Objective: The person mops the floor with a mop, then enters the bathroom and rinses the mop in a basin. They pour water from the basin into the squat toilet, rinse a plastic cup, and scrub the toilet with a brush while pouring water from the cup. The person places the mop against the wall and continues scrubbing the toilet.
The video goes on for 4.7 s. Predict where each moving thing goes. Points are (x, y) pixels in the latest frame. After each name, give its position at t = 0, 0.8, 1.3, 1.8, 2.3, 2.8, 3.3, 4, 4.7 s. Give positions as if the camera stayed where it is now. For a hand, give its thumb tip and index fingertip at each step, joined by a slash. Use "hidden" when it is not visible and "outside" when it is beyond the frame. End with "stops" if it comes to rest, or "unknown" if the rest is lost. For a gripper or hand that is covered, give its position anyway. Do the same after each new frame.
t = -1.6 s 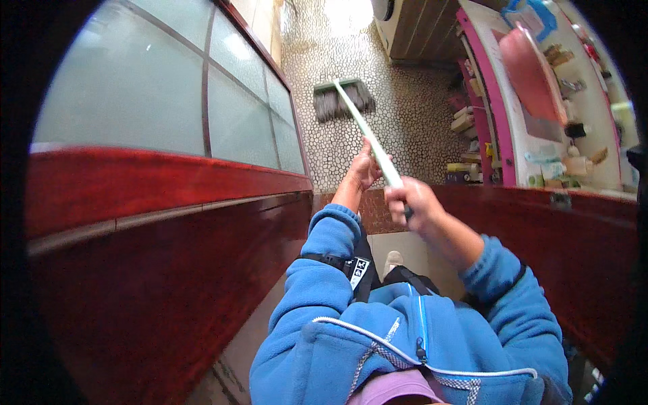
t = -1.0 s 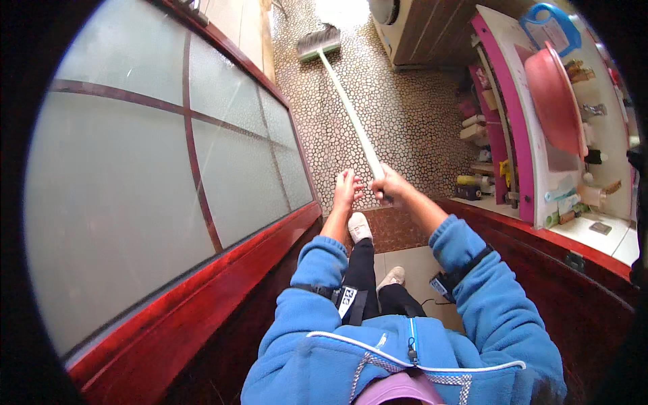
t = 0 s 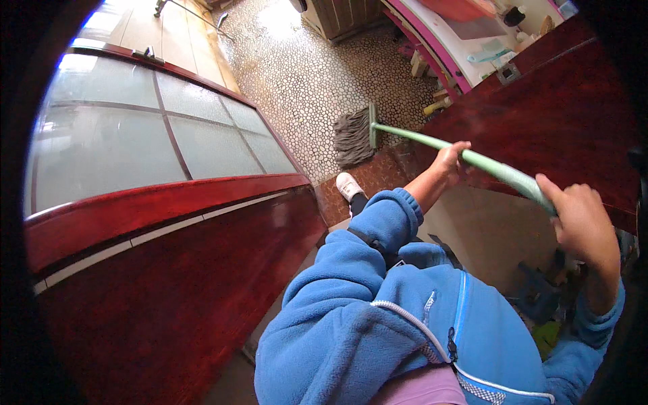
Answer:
green-handled mop: (417, 137) (307, 69) (254, 33) (226, 3) outside outside outside outside outside
left hand: (467, 144)/(466, 152) (352, 89)/(352, 99) (289, 46)/(292, 48) (253, 12)/(254, 13) outside outside outside outside outside
right hand: (554, 218)/(542, 180) (386, 128)/(377, 104) (299, 34)/(292, 34) outside outside outside outside outside outside

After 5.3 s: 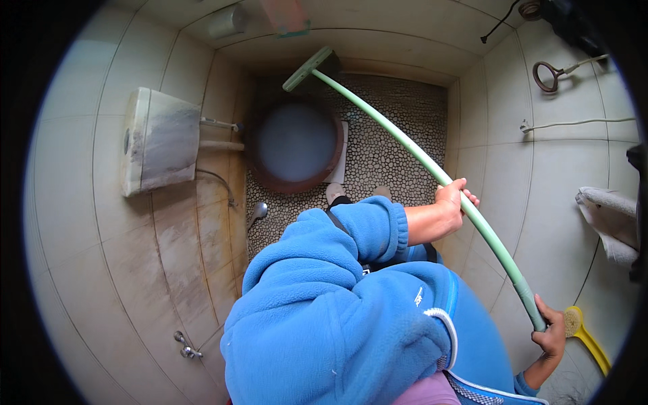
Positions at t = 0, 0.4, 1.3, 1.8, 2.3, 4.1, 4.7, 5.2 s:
green-handled mop: (395, 133) (350, 160) (282, 132) (206, 145) (198, 175) (192, 176) (204, 177) (166, 178)
left hand: (461, 179)/(461, 185) (414, 176)/(418, 181) (303, 109)/(303, 113) (211, 111)/(211, 113) (253, 150)/(254, 150) (239, 132)/(251, 129) (261, 122)/(256, 123) (108, 163)/(111, 160)
right hand: (536, 334)/(538, 297) (536, 311)/(529, 271) unknown

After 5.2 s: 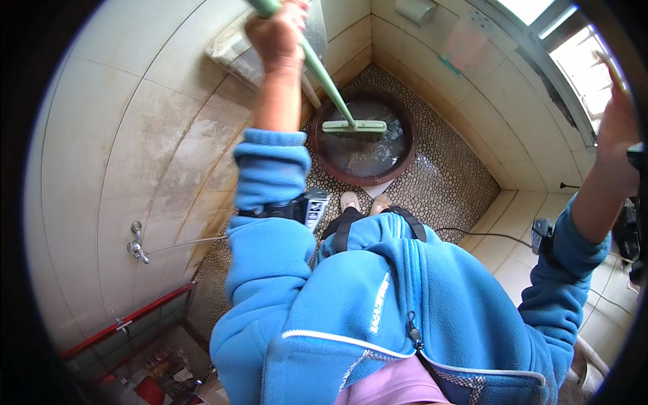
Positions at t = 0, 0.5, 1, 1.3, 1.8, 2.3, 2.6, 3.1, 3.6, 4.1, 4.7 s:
green-handled mop: (326, 83) (265, 117) (226, 177) (249, 192) (270, 203) (272, 201) (269, 201) (265, 202) (263, 201) (259, 203) (253, 208)
large brown basin: (364, 139) (364, 139) (364, 139) (364, 139) (361, 142) (367, 146) (374, 157) (383, 180) (380, 176) (380, 172) (380, 149)
left hand: (284, 4)/(289, 5) (58, 126)/(68, 150) (92, 222)/(107, 235) (182, 202)/(193, 210) (191, 230)/(199, 238) (194, 227)/(203, 235) (198, 220)/(207, 229) (202, 213)/(209, 220) (205, 209)/(212, 217) (209, 208)/(216, 216) (215, 211)/(221, 219)

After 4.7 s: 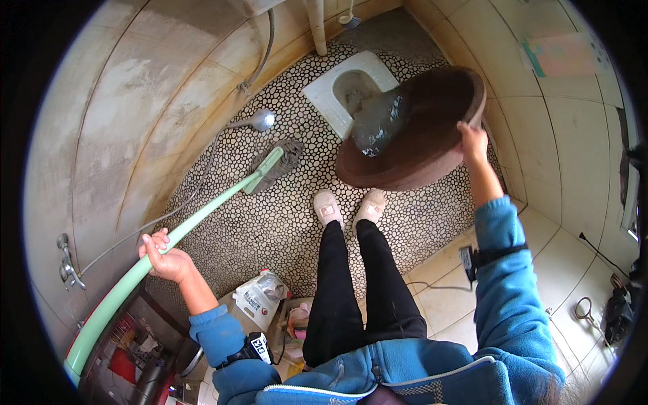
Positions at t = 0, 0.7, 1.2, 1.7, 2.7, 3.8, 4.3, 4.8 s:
green-handled mop: (207, 210) (203, 215) (181, 175) (204, 84) (254, 62) stops
large brown basin: (412, 130) (384, 104) (405, 98) (444, 145) (425, 155) (432, 152) stops
chrome handheld shower head: (261, 120) (261, 120) (261, 120) (261, 120) (261, 120) (261, 120) (265, 126) (303, 154)
left hand: (143, 236)/(156, 247) (144, 239)/(157, 252) (68, 167)/(83, 194) unknown
right hand: (458, 122)/(458, 129) (382, 89)/(383, 87) (446, 76)/(452, 75) (494, 182)/(490, 186) (458, 190)/(454, 192) (317, 173)/(322, 172) (358, 206)/(363, 204) (328, 126)/(315, 116)

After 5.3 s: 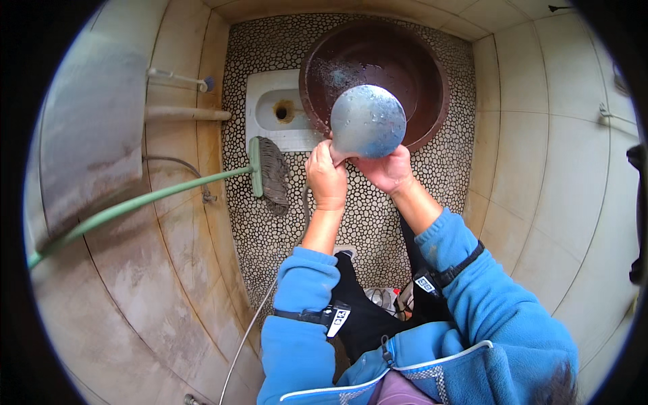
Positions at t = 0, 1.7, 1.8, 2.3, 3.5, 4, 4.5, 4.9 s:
large brown basin: (374, 76) (372, 90) (372, 92) (389, 90) (406, 103) (404, 91) (391, 94) (399, 90)
chrome handheld shower head: (366, 124) (394, 103) (391, 106) (372, 108) (318, 133) (294, 151) (277, 106) (321, 148)
left hand: (338, 153)/(329, 141) (392, 132)/(386, 126) (389, 135)/(384, 129) (370, 142)/(362, 133) (327, 181)/(323, 171) (317, 187)/(312, 182) (314, 152)/(308, 149) (329, 191)/(325, 182)
right hand: (382, 135)/(357, 124) (430, 128)/(429, 131) (430, 129)/(429, 131) (441, 119)/(441, 122) (443, 80)/(449, 90) (405, 68)/(417, 69) (372, 68)/(386, 66) (393, 56)/(406, 54)

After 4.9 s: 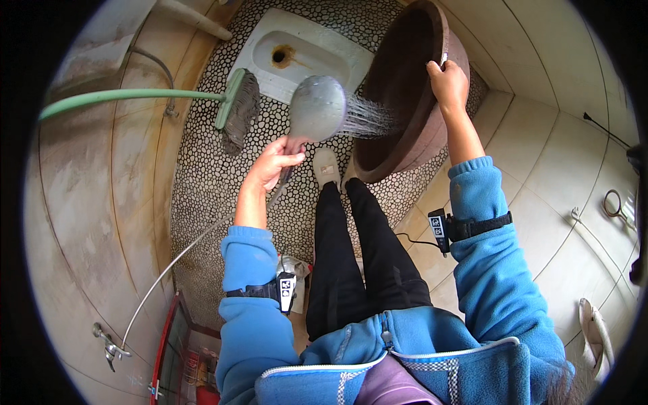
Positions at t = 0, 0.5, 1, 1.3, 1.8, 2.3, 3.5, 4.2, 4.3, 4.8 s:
large brown basin: (410, 93) (410, 92) (406, 57) (414, 74) (471, 67) (488, 57) (494, 57) (494, 63) stops
chrome handheld shower head: (317, 109) (230, 86) (210, 107) (216, 117) (235, 96) (266, 79) (297, 84) (396, 49) (400, 49) (305, 117)
left hand: (305, 153)/(304, 143) (265, 125)/(256, 118) (250, 137)/(241, 132) (255, 146)/(246, 140) (280, 134)/(269, 128) (307, 121)/(293, 113) (332, 125)/(317, 114) (392, 104)/(353, 84) (386, 111)/(346, 85) (257, 81)/(270, 67)
right hand: (430, 65)/(439, 70) (421, 61)/(424, 58) (400, 64)/(396, 60) (457, 64)/(454, 56) (523, 72)/(525, 65) (524, 68)/(526, 63) (522, 47)/(527, 35) (419, 77)/(399, 65) (413, 93)/(393, 74) (300, 162)/(300, 141)

